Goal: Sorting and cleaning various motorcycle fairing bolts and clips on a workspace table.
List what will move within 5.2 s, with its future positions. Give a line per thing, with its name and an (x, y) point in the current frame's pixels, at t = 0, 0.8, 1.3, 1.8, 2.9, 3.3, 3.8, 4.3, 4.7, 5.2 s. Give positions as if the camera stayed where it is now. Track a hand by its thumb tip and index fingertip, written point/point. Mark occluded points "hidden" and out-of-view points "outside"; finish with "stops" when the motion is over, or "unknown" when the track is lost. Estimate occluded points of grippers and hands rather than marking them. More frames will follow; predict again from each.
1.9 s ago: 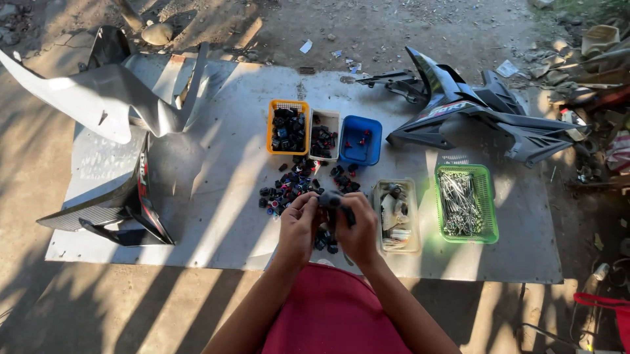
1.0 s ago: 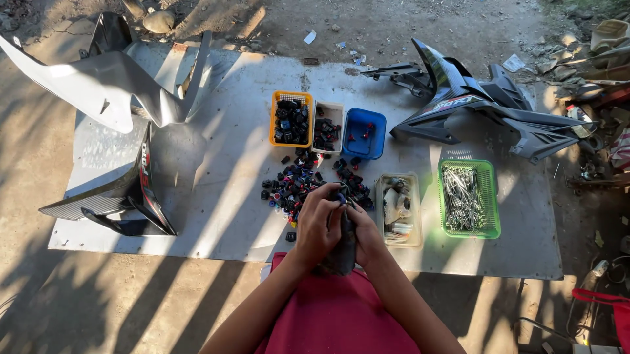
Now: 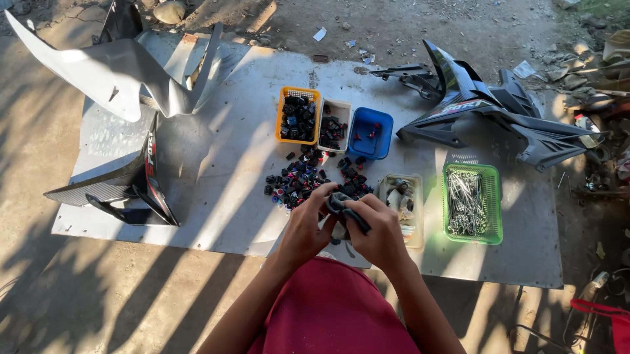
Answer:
grey cleaning rag: (341, 212) (371, 219) (314, 216) (310, 211) (344, 205) (343, 207) (343, 200) (335, 199) (320, 201) (339, 187)
small blue switch button: (328, 199) (271, 217) (275, 215) (279, 213) (339, 138) (361, 111) hidden hidden hidden hidden
chunky black switch: hidden hidden hidden hidden hidden hidden (334, 183) (324, 190) (312, 190) (332, 180)
left hand: (338, 214)/(337, 184) (267, 206)/(270, 208) (273, 216)/(264, 218) (277, 212)/(278, 209) (354, 132)/(352, 131) (342, 184)/(342, 175) (337, 186)/(337, 183) (325, 194)/(329, 185) (313, 185)/(318, 178) (331, 180)/(334, 173)
right hand: (346, 214)/(342, 209) (386, 204)/(382, 203) (302, 215)/(298, 214) (304, 207)/(300, 205) (354, 197)/(350, 197) (356, 198)/(350, 200) (353, 193)/(351, 192) (337, 205)/(340, 201) (323, 194)/(324, 197) (343, 179)/(341, 181)

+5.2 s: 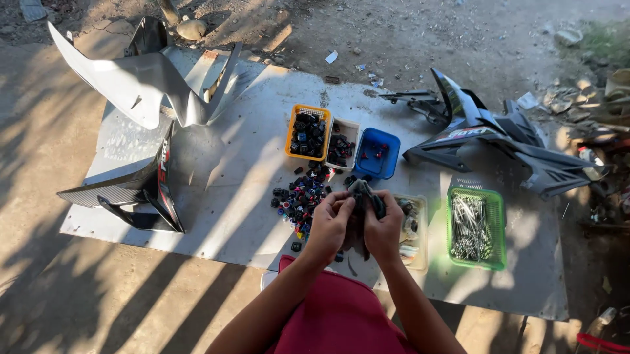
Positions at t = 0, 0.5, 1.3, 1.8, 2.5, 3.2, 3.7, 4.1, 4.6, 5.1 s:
grey cleaning rag: (359, 208) (354, 213) (352, 213) (357, 221) (363, 218) (367, 227) (363, 216) (357, 211) (372, 223) (361, 199)
chunky black switch: (351, 201) (346, 198) (346, 203) (347, 206) (351, 206) (354, 207) (352, 213) (347, 206) (365, 197) (353, 188)
left hand: (351, 201)/(354, 194) (348, 202)/(351, 190) (346, 207)/(345, 197) (347, 210)/(352, 198) (363, 221)/(361, 201) (359, 218)/(362, 197) (362, 222)/(368, 203) (339, 195)/(347, 197) (350, 193)/(365, 189) (357, 192)/(359, 181)
right hand: (364, 201)/(362, 202) (364, 201)/(366, 203) (356, 204)/(357, 206) (370, 202)/(367, 199) (368, 214)/(367, 212) (379, 214)/(380, 215) (366, 217)/(366, 216) (355, 218)/(354, 215) (380, 210)/(380, 206) (378, 183)/(370, 185)

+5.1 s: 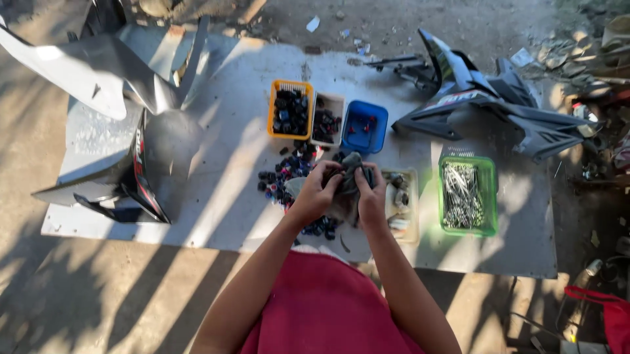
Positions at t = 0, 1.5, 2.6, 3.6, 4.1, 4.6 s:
grey cleaning rag: (345, 187) (323, 192) (335, 189) (338, 215) (339, 208) (339, 210)
black switch with red button: hidden hidden (342, 198) (328, 179) (333, 183) (333, 188)
left hand: (341, 178)/(342, 166) (307, 161)/(307, 159) (347, 205)/(341, 200) (325, 179)/(331, 171) (329, 184)/(338, 179) (336, 186)/(343, 190)
right hand: (362, 169)/(354, 171) (344, 204)/(348, 186) (354, 205)/(350, 196) (349, 198)/(347, 192) (347, 191)/(344, 188) (349, 194)/(349, 194)

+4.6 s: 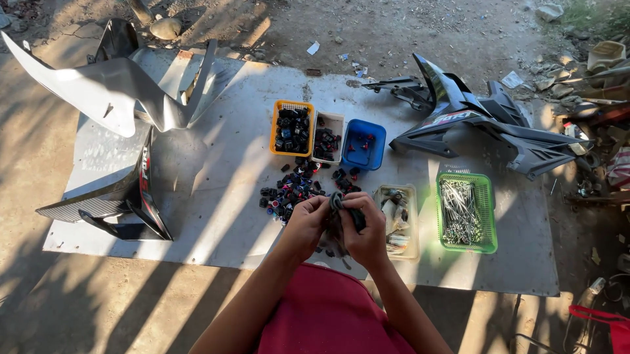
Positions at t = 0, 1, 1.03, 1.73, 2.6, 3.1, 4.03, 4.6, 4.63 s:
grey cleaning rag: (335, 221) (337, 244) (342, 239) (324, 242) (330, 196) (329, 196) (320, 207) (332, 225) (333, 226)
black switch with red button: (330, 202) (331, 199) (331, 200) (329, 198) (317, 146) hidden hidden hidden hidden
left hand: (332, 200)/(339, 204) (330, 201)/(336, 198) (330, 202)/(336, 199) (330, 201)/(331, 200) (319, 144)/(314, 147) (313, 176)/(310, 169) (306, 193)/(321, 200) (323, 181)/(338, 180) (321, 181)/(338, 179)
right hand: (343, 206)/(343, 205) (347, 215)/(341, 213) (355, 212)/(349, 209) (333, 211)/(322, 217) (343, 194)/(345, 183) (343, 193)/(344, 188) (316, 209)/(315, 210) (331, 220)/(328, 213) (334, 218)/(333, 211)

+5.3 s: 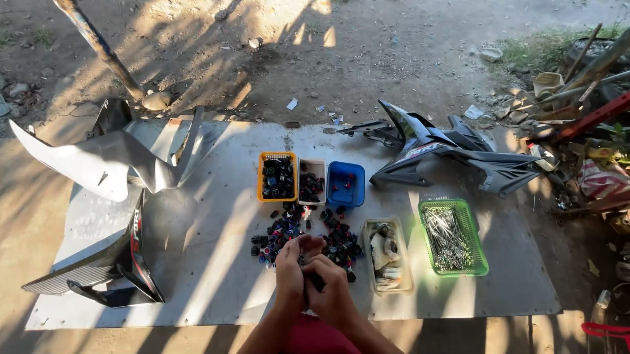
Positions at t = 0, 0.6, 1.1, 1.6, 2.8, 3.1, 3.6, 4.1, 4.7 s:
grey cleaning rag: (309, 275) (313, 270) (311, 268) (305, 269) (327, 260) (318, 260) (320, 277) (317, 272) (320, 259)
black switch with red tip: hidden (308, 245) hidden hidden (318, 251) (307, 260) (306, 261) (300, 210) hidden
left hand: (296, 244)/(317, 241) (301, 246)/(317, 232) (298, 249)/(320, 252) (291, 243)/(309, 237) (323, 264)/(319, 236) (314, 269)/(312, 268) (310, 268)/(306, 265) (305, 211)/(299, 211) (310, 240)/(308, 238)
right hand: (306, 276)/(304, 270) (316, 252)/(315, 246) (308, 260)/(306, 255) (301, 265)/(300, 258) (331, 240)/(326, 237) (314, 264)/(315, 260) (325, 259)/(325, 258) (322, 258)/(323, 257) (336, 257)/(331, 250)

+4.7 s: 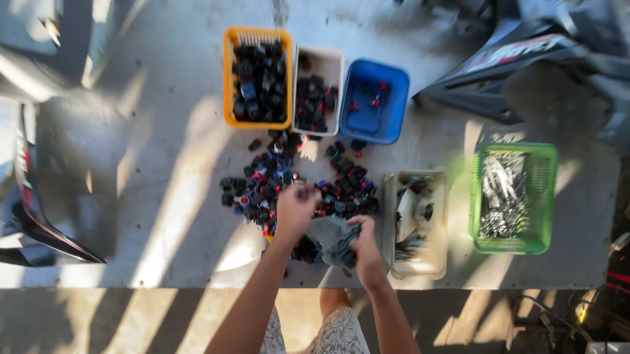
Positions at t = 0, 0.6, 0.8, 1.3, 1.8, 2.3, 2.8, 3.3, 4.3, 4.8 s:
grey cleaning rag: (333, 239) (341, 305) (365, 352) outside outside outside outside outside outside outside
small black switch: (302, 192) (324, 263) (341, 288) (345, 312) (363, 332) (334, 319) (344, 318) (344, 341) outside outside
left hand: (319, 198)/(315, 191) (321, 275)/(320, 254) (334, 299)/(339, 280) (335, 336)/(343, 301) (354, 350)/(360, 317) (327, 337)/(338, 304) (337, 338)/(347, 306) outside/(360, 338) outside outside
right hand: (357, 240)/(349, 225) (340, 314)/(340, 304) (363, 346)/(366, 333) outside outside (379, 350)/(378, 321) outside/(362, 353) outside/(364, 351) outside outside

